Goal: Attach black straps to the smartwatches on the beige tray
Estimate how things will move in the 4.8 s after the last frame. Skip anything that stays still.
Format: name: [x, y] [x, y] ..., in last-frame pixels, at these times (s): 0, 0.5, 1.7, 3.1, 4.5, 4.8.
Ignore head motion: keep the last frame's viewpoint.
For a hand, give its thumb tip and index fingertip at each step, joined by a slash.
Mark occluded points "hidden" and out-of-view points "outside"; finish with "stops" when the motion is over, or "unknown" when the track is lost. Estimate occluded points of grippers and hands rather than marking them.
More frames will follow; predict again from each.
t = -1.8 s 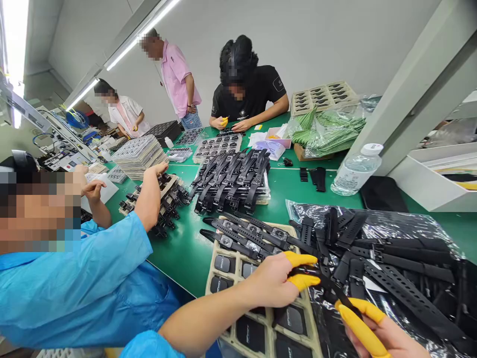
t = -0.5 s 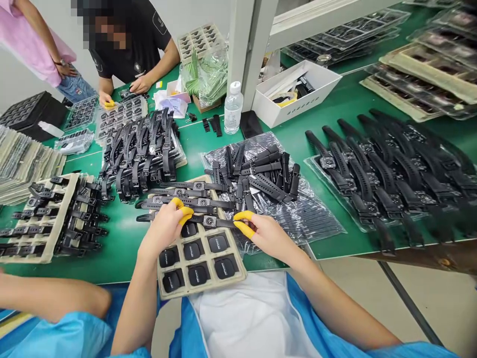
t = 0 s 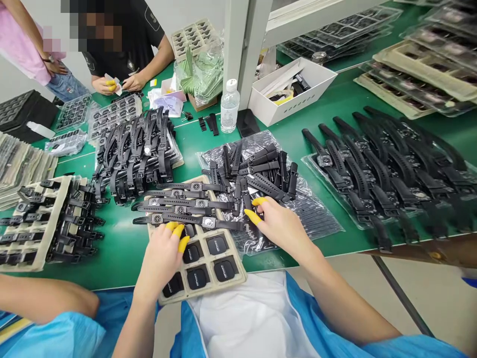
black smartwatch body: [189, 231] [191, 232] [221, 223] [224, 227] [219, 223] [220, 227]
black watch straps: [249, 208] [248, 206] [231, 241] [233, 242] [226, 255] [226, 254]
left hand: [181, 238]/[183, 231] [186, 241]/[188, 236] [215, 232]/[224, 216] [219, 238]/[226, 220] [214, 227]/[222, 212] [211, 232]/[226, 216]
right hand: [251, 212]/[253, 207] [250, 216]/[254, 213] [223, 233]/[222, 238] [226, 228]/[231, 235] [219, 232]/[223, 236] [221, 231]/[224, 238]

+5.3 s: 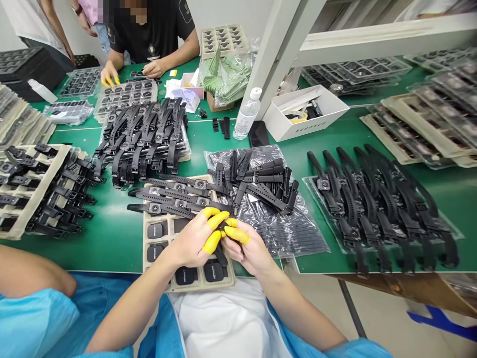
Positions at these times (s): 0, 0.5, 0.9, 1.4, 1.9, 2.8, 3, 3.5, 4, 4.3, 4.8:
black smartwatch body: [222, 226] [223, 227] [202, 217] [184, 223] stops
black smartwatch body: [156, 231] [156, 231] [156, 231] [156, 231] [158, 230] [210, 223] [212, 227] [211, 227] [216, 227] [215, 230] [212, 225]
black watch straps: [221, 254] [221, 255] [216, 223] [198, 227] [201, 226] hidden hidden hidden hidden hidden hidden
black watch straps: hidden hidden hidden hidden [238, 199] [224, 245] [225, 247] [223, 244] [226, 244] [228, 246] [231, 242]
left hand: [217, 236]/[231, 215] [218, 238]/[233, 217] [176, 220]/[189, 210] [157, 217]/[162, 216] [142, 242]/[148, 237] [204, 228]/[216, 212] [205, 231]/[221, 217] [205, 230]/[221, 217] [211, 237]/[222, 217] [210, 239]/[222, 223] [209, 233]/[217, 220]
right hand: [225, 227]/[226, 233] [224, 228]/[224, 236] [226, 231]/[220, 231] [209, 226]/[208, 224] [239, 200]/[237, 194] [220, 234]/[214, 235] [217, 235]/[214, 240] [218, 230]/[216, 237] [220, 227]/[221, 235] stops

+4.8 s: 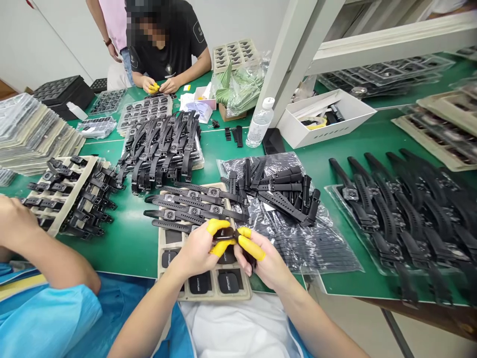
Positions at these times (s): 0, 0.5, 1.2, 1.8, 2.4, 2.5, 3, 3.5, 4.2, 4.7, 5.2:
black smartwatch body: [226, 234] [197, 225] [228, 240] [228, 241] [231, 239] [231, 240] [232, 241] [232, 244] [232, 241] [184, 231] [171, 237]
black watch straps: [246, 252] [220, 237] [232, 265] [233, 266] [234, 264] [233, 266] [232, 264] [235, 268] [233, 268] [202, 238] [191, 240]
left hand: [224, 242]/[232, 229] [182, 211]/[179, 211] [220, 243]/[239, 228] [221, 242]/[239, 230] [227, 248]/[239, 229] [228, 249]/[240, 233] [227, 250]/[239, 233] [229, 253]/[239, 238] [231, 252]/[241, 231] [157, 232]/[166, 230] [149, 230]/[150, 229]
right hand: [236, 235]/[234, 244] [229, 246]/[232, 260] [228, 245]/[228, 252] [231, 244]/[234, 253] [233, 241]/[235, 248] [232, 241]/[235, 249] [233, 242]/[237, 250] [234, 244]/[234, 250] [235, 241]/[234, 249] [209, 243]/[206, 240] [205, 245]/[203, 240]

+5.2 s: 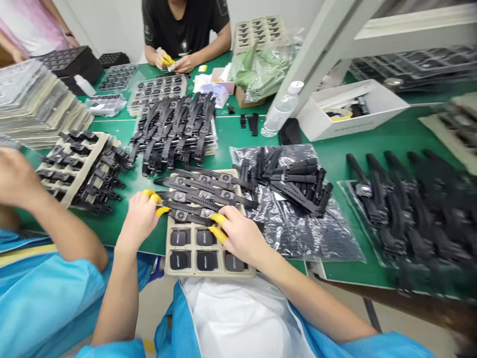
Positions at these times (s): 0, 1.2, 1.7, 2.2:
black smartwatch body: hidden [238, 234] [248, 220] [253, 232]
left hand: [159, 209]/[160, 208] [237, 244]/[230, 246] [242, 227]/[248, 216] [244, 233]/[260, 223]

